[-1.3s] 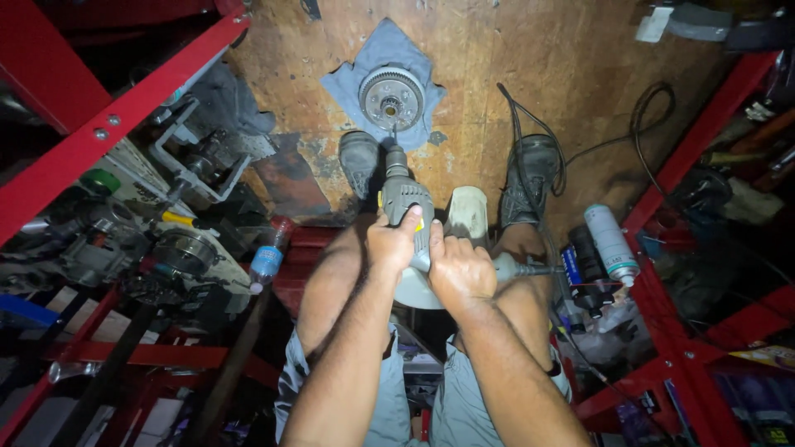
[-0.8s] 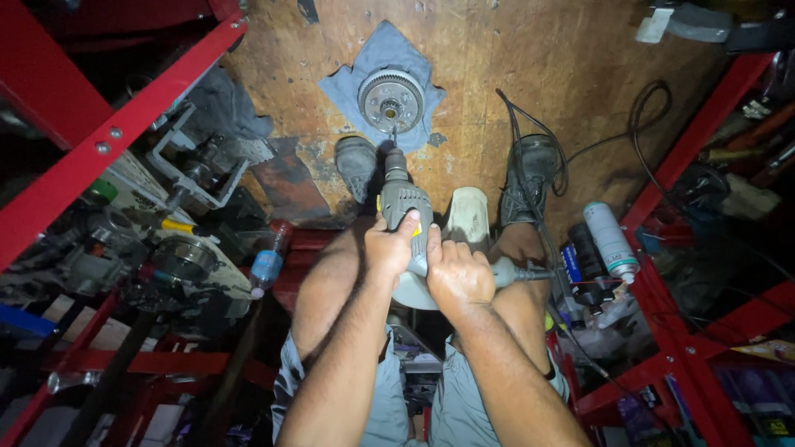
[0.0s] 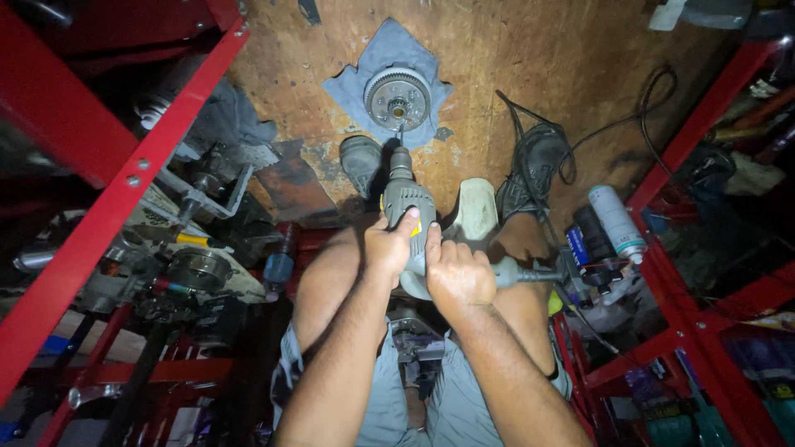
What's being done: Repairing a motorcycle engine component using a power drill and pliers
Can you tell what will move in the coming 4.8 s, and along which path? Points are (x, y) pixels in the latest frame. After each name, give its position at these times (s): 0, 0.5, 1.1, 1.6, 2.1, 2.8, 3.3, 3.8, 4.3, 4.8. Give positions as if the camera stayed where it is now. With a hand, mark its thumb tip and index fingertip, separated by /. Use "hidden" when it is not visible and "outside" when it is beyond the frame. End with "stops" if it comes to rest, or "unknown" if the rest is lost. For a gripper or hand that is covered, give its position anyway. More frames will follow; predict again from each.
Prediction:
grey power drill: (409, 219) (406, 218) (404, 213) (402, 212) (430, 221) (452, 177) (394, 180) (394, 183) stops
grey-handled needle-nose pliers: hidden hidden hidden hidden hidden hidden hidden outside outside (497, 295)
left hand: (427, 208)/(394, 216) (418, 205)/(391, 213) (413, 201)/(393, 212) (420, 198)/(399, 210) (442, 200)/(423, 206) (459, 193)/(422, 161) (448, 240)/(395, 180) unknown
right hand: (444, 252)/(435, 226) (438, 250)/(431, 224) (436, 246)/(427, 221) (433, 245)/(425, 218) (472, 269)/(462, 222) (506, 233)/(510, 176) unknown

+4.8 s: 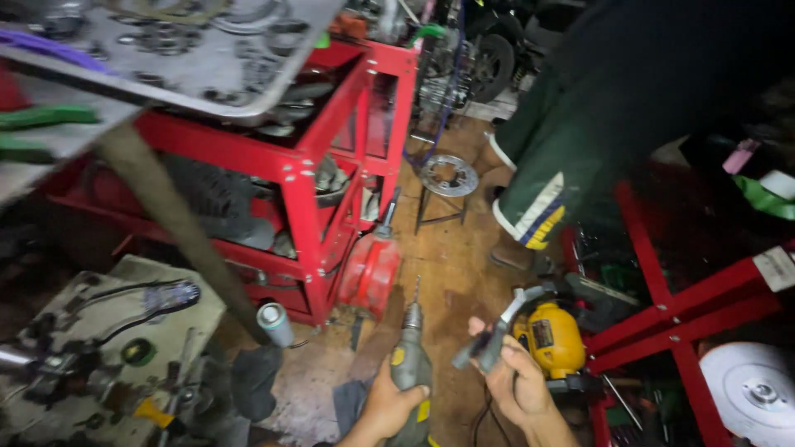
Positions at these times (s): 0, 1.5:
grey power drill: (410, 375) (434, 396)
grey-handled needle-nose pliers: (489, 338) (523, 342)
left hand: (425, 390)/(405, 357) (436, 438)/(417, 374)
right hand: (504, 350)/(488, 336) (532, 379)/(538, 363)

